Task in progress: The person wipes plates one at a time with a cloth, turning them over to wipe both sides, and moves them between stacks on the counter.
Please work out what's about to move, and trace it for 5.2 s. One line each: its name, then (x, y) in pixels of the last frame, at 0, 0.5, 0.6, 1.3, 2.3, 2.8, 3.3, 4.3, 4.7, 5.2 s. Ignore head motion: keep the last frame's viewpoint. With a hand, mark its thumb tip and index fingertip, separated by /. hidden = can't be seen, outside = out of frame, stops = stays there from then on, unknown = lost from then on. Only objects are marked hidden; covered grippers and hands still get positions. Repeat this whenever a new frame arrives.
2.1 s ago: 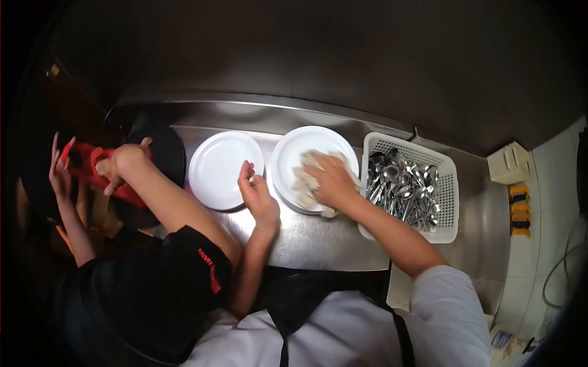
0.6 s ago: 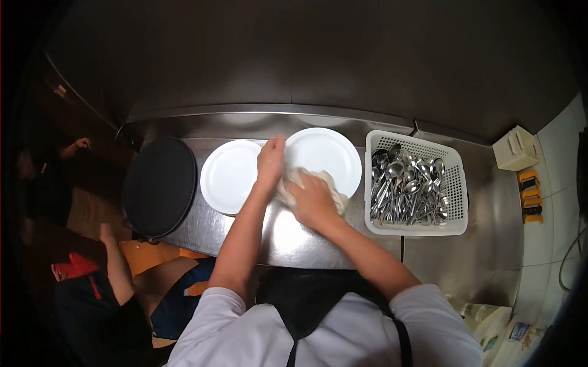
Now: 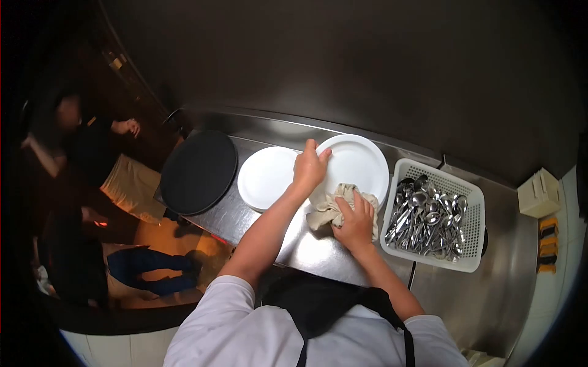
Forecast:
cream cloth: (340, 207) (333, 161) (311, 216) (321, 157) (346, 148) (354, 142) (372, 166) (331, 194) (321, 186) (320, 181)
white plate: (349, 174) (317, 202) (278, 177) (286, 183) (295, 160) (242, 178) (252, 178) (265, 171) (254, 167) (248, 166)
left hand: (329, 150)/(316, 146) (310, 159)/(316, 166) (291, 149)/(304, 160) (299, 128)/(308, 144) (269, 159)/(275, 143) (225, 184)/(222, 175) (235, 188)/(230, 181) (241, 174)/(230, 164) (230, 172)/(223, 166) (299, 168)/(295, 158)
right hand: (335, 222)/(339, 198) (327, 183)/(333, 164) (301, 220)/(305, 191) (301, 168)/(306, 153) (338, 156)/(337, 135) (359, 139)/(371, 119) (360, 174)/(370, 154) (332, 208)/(333, 184) (309, 202)/(318, 182) (303, 193)/(309, 170)

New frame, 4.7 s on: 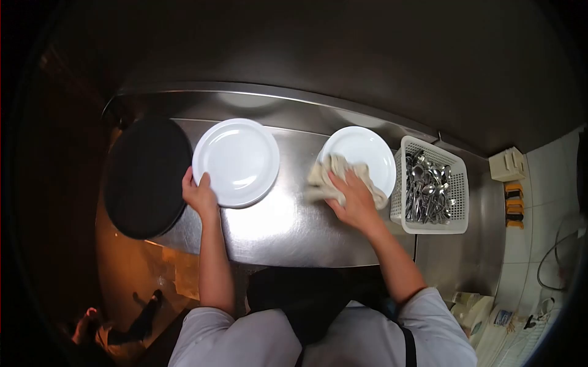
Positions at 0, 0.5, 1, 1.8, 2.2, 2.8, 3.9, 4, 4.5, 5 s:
cream cloth: (340, 181) (341, 175) (371, 197) (341, 225) (382, 213) (335, 237) (324, 208) (348, 230) (362, 189) (381, 132)
white plate: (358, 163) (358, 163) (358, 163) (358, 163) (340, 187) (292, 190) (272, 193) (298, 177) (345, 108) (316, 163)
left hand: (205, 174)/(192, 168) (315, 164)/(303, 150) (319, 179)/(310, 168) (318, 150)/(311, 142) (350, 154)/(332, 145) (312, 148)/(331, 155) (288, 130)/(293, 145) (297, 109)/(288, 125) (327, 160)/(297, 117) (298, 178)/(315, 141)
right hand: (329, 201)/(334, 175) (323, 192)/(326, 164) (356, 214)/(360, 188) (324, 247)/(323, 219) (374, 218)/(396, 204) (318, 274)/(331, 234) (308, 236)/(320, 198) (323, 249)/(347, 204) (374, 170)/(375, 151) (393, 158)/(379, 129)

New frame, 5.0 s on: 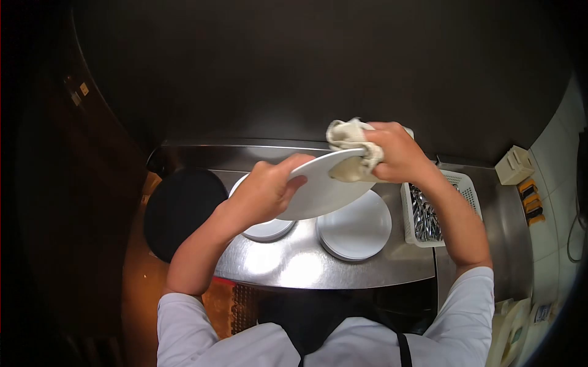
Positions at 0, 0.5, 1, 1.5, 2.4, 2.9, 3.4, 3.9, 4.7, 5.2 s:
cream cloth: (354, 150) (390, 162) (357, 195) (342, 215) (383, 226) (364, 199) (379, 239) (404, 217) (324, 208) (342, 220)
white plate: (323, 185) (245, 218) (250, 210) (262, 202) stops
white plate: (355, 223) (355, 223) (355, 223) (355, 223) (355, 223) (355, 223) (355, 223) (366, 204) (286, 208) (312, 207)
left hand: (305, 183)/(312, 160) (222, 227)/(214, 218) (232, 222)/(222, 217) (264, 217)/(237, 209) (352, 256)/(349, 248) (349, 259)/(313, 222) (338, 247)/(313, 211) (345, 181)/(338, 181) (297, 183)/(309, 192) (302, 156)/(292, 167)
right hand: (367, 166)/(351, 148) (390, 162)/(394, 144) (336, 210)/(341, 192) (330, 233)/(326, 212) (373, 237)/(379, 218) (354, 207)/(358, 187) (377, 257)/(367, 239) (393, 226)/(402, 211) (315, 233)/(316, 213) (328, 250)/(329, 211)

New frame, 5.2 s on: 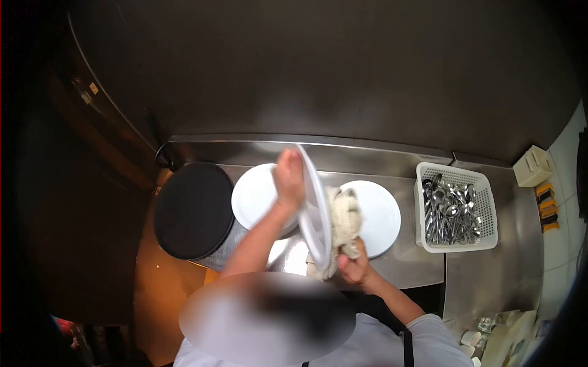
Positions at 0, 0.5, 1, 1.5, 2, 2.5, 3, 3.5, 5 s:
cream cloth: (342, 227) (377, 207) (311, 176) (390, 183) (373, 236) (386, 227) (395, 215) (393, 232) (333, 197)
white plate: (314, 209) (343, 159) (328, 218) (248, 216) (263, 198) stops
white plate: (368, 218) (368, 218) (368, 218) (368, 218) (368, 218) (368, 218) (368, 218) (387, 211) (297, 245)
left hand: (304, 155)/(295, 165) (318, 184)/(292, 153) (300, 204)/(297, 179) (226, 227)/(215, 221) (246, 214)/(240, 212) (317, 228)/(312, 215) (313, 209)/(327, 209) (339, 192)/(333, 185) (296, 192)/(318, 202)
right hand: (325, 258)/(329, 216) (376, 184)/(384, 172) (318, 188)/(305, 170) (386, 183)/(391, 168) (356, 251)/(356, 234) (372, 244)/(369, 223) (379, 228)/(382, 207) (383, 240)/(390, 222) (316, 222)/(315, 203)

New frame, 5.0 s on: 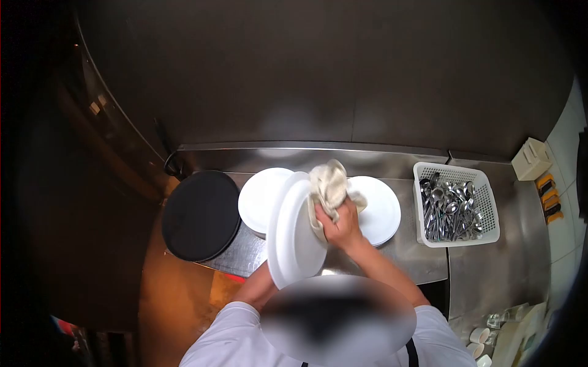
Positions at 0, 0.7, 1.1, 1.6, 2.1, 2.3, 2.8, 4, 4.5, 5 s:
cream cloth: (330, 191) (356, 204) (377, 163) (387, 124) (364, 191) (368, 223) (344, 208) (368, 204) (344, 216) (358, 237)
white plate: (297, 231) (341, 148) (330, 188) (276, 202) (263, 206) (274, 202) stops
left hand: (297, 189)/(318, 199) (310, 171)/(290, 152) (301, 185)/(304, 167) (249, 206)/(243, 194) (242, 218)/(234, 213) (252, 215)/(239, 211) (355, 252)/(356, 241) (340, 262)/(319, 229) (342, 263)/(339, 249) (346, 257)/(344, 243)
right hand: (315, 213)/(314, 196) (361, 182)/(361, 171) (365, 178)/(363, 161) (378, 130)/(379, 110) (343, 202)/(348, 188) (360, 235)/(359, 220) (334, 224)/(326, 212) (367, 224)/(361, 207) (353, 234)/(344, 223) (355, 254)/(356, 238)

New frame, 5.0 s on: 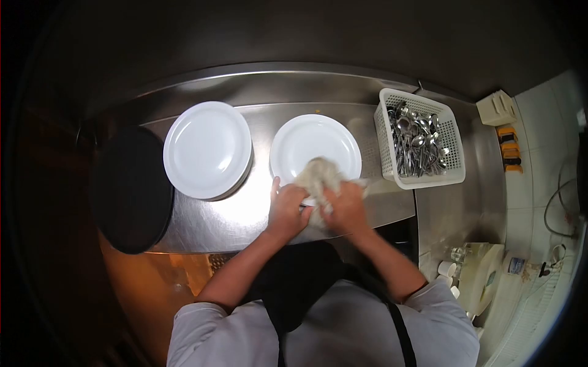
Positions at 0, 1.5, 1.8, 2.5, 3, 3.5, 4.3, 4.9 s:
cream cloth: (323, 185) (386, 152) (355, 218) (311, 194) (346, 154) (249, 121) (311, 180) (338, 142)
white plate: (315, 159) (342, 184) (303, 158) (274, 164) (321, 70) (298, 181) (186, 166) (201, 151)
left hand: (311, 209)/(306, 194) (344, 122)/(334, 130) (296, 139)/(302, 150) (231, 82)/(246, 105) (279, 134)/(227, 91) (271, 167)/(275, 138) (170, 194)/(157, 190) (306, 224)/(301, 205)
right hand: (322, 205)/(321, 187) (371, 184)/(372, 162) (343, 260)/(351, 207) (295, 229)/(290, 184) (351, 124)/(343, 112) (285, 156)/(267, 130) (321, 210)/(315, 195) (334, 162)/(335, 151)

